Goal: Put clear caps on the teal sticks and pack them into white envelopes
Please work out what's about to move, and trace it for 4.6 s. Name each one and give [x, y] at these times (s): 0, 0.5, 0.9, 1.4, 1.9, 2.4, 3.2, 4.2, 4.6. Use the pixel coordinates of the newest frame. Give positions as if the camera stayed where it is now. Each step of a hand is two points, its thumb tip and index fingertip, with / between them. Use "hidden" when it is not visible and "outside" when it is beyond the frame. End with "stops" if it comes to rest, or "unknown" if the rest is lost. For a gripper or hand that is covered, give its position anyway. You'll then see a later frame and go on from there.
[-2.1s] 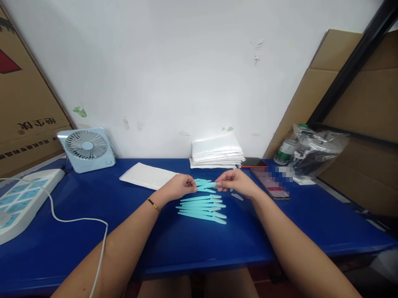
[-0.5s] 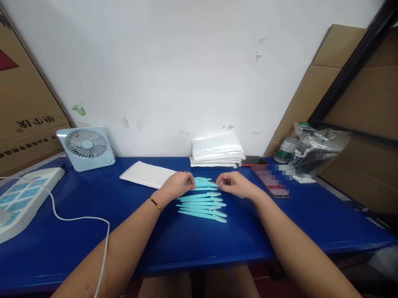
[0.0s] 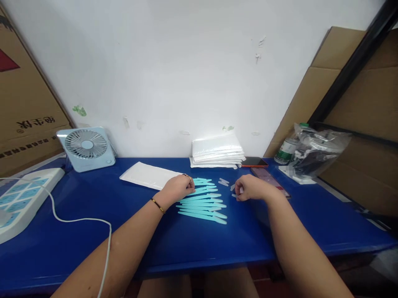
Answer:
teal stick: hidden [207, 187] [208, 186] [205, 185] [206, 205] stops
clear plastic cap: [233, 188] [222, 184] [223, 184] [221, 185] hidden hidden hidden hidden hidden
left hand: [194, 190]/[192, 191] [195, 186]/[192, 189] [195, 186]/[192, 189] [195, 185]/[193, 188] [191, 185]/[190, 184] [190, 182]/[189, 183] [196, 187]/[193, 188] [191, 178]/[191, 181] [195, 180]/[194, 184]
right hand: [240, 199]/[239, 196] [227, 188]/[224, 188] [228, 187]/[224, 187] [224, 188]/[220, 188] [240, 188]/[232, 185] [224, 181]/[220, 181] [221, 184]/[218, 185] [222, 182]/[220, 182] [220, 184]/[216, 185]

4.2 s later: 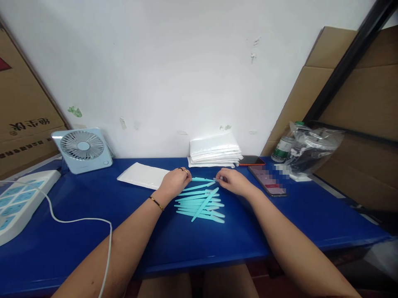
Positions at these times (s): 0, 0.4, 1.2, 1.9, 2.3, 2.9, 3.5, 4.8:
bunch of capped teal sticks: [200, 204] [200, 204] [200, 204] [201, 203] [206, 205] [216, 201] [220, 213] [248, 199]
left hand: [189, 178]/[189, 181] [193, 180]/[192, 184] [190, 179]/[189, 181] [200, 185]/[195, 175] [202, 224]/[202, 202] [210, 203]/[206, 197] [231, 218]/[221, 213] [204, 193]/[194, 175]
right hand: [220, 181]/[217, 182] [218, 183]/[214, 184] [219, 181]/[217, 178] [210, 183]/[207, 175] [211, 215]/[203, 198] [217, 206]/[210, 190] [221, 214]/[205, 172] [233, 173]/[239, 177]

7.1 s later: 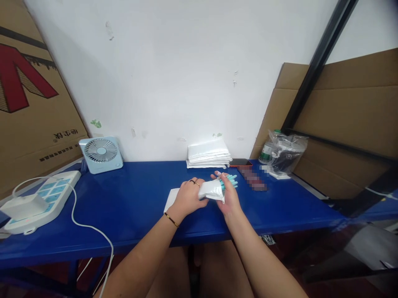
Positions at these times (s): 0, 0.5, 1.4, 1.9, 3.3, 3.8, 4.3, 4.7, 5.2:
white padded envelope: [199, 192] [197, 184] [201, 168] [202, 168] [185, 162] [154, 143] [154, 159] [161, 162] [161, 162]
white padded envelope: hidden hidden hidden hidden hidden [202, 147] [202, 147] [201, 151] [172, 184]
bunch of capped teal sticks: [228, 180] [209, 173] hidden hidden hidden hidden hidden hidden hidden
left hand: [207, 198]/[206, 186] [208, 183]/[208, 183] [199, 144]/[203, 152] [198, 133]/[192, 146] [164, 209]/[167, 206] [165, 213]/[168, 210] [167, 213]/[170, 211] [170, 214]/[173, 212] [170, 178]/[169, 178]
right hand: [222, 174]/[222, 174] [210, 180]/[214, 161] [217, 147]/[217, 148] [218, 136]/[218, 138] [205, 155]/[205, 156] [173, 140]/[174, 140] [176, 157]/[176, 149] [213, 150]/[210, 148] [193, 185]/[185, 180]

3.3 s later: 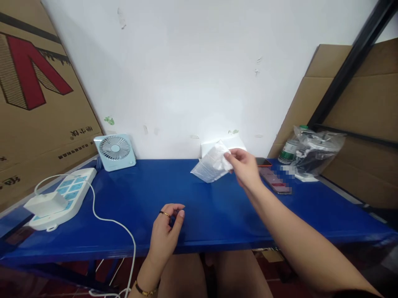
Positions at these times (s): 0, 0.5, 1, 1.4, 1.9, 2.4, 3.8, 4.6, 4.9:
white padded envelope: [212, 163] [169, 141] [169, 158] [177, 160] stops
white padded envelope: hidden [219, 144] [219, 144] [217, 149] [190, 185] [208, 181] [187, 140] [160, 182] [160, 182]
bunch of capped teal sticks: hidden hidden hidden hidden hidden [239, 197] [210, 190] [219, 193] [219, 193]
left hand: [182, 212]/[185, 208] [183, 217]/[186, 213] [185, 216]/[188, 214] [189, 217]/[191, 215] [186, 178]/[185, 177] [188, 159]/[182, 153] [180, 98]/[176, 99] [211, 175]/[202, 176] [210, 187]/[210, 186]
right hand: [226, 154]/[225, 155] [187, 137]/[188, 137] [190, 155]/[189, 146] [230, 148]/[225, 146] [210, 186]/[201, 181] [229, 185]/[221, 174] [220, 200]/[213, 177] [237, 182]/[235, 179] [234, 183]/[232, 182]

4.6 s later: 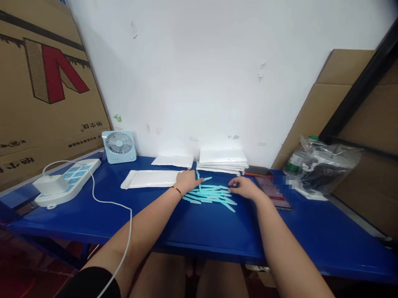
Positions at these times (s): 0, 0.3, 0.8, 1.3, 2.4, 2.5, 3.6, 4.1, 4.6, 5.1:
teal stick: hidden [208, 188] [206, 182] [203, 177] [203, 177] [203, 177] [203, 177] [203, 177] hidden hidden
teal stick: hidden hidden hidden [205, 188] [210, 182] [209, 182] [204, 179] [204, 179] hidden hidden
left hand: [202, 179]/[195, 178] [199, 190]/[200, 189] [199, 182]/[199, 184] [201, 187]/[198, 185] [205, 183]/[203, 186] [201, 178]/[200, 182] [200, 184]/[197, 183] [195, 181]/[192, 181] [204, 190]/[201, 192] [206, 194]/[205, 192]
right hand: [229, 189]/[229, 186] [225, 190]/[224, 189] [218, 183]/[218, 182] [219, 184]/[220, 184] [219, 184]/[220, 185] [223, 182]/[224, 183] [225, 191]/[227, 189] [227, 182]/[229, 183] [220, 194]/[223, 193] [226, 186]/[228, 187]

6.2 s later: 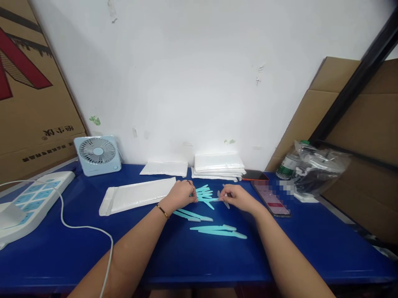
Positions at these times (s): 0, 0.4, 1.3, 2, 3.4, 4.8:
teal stick: hidden [194, 214] [202, 203] hidden hidden hidden
teal stick: [222, 233] [222, 233] [222, 233] [222, 233] [218, 202] [210, 186]
left hand: [197, 200]/[194, 198] [190, 214]/[189, 211] [191, 205]/[191, 206] [204, 221]/[202, 221] [207, 207]/[204, 209] [200, 186]/[199, 188]
right hand: [220, 198]/[221, 200] [222, 196]/[221, 198] [212, 204]/[210, 199] [224, 201]/[224, 202] [228, 194]/[223, 191] [225, 186]/[223, 187]

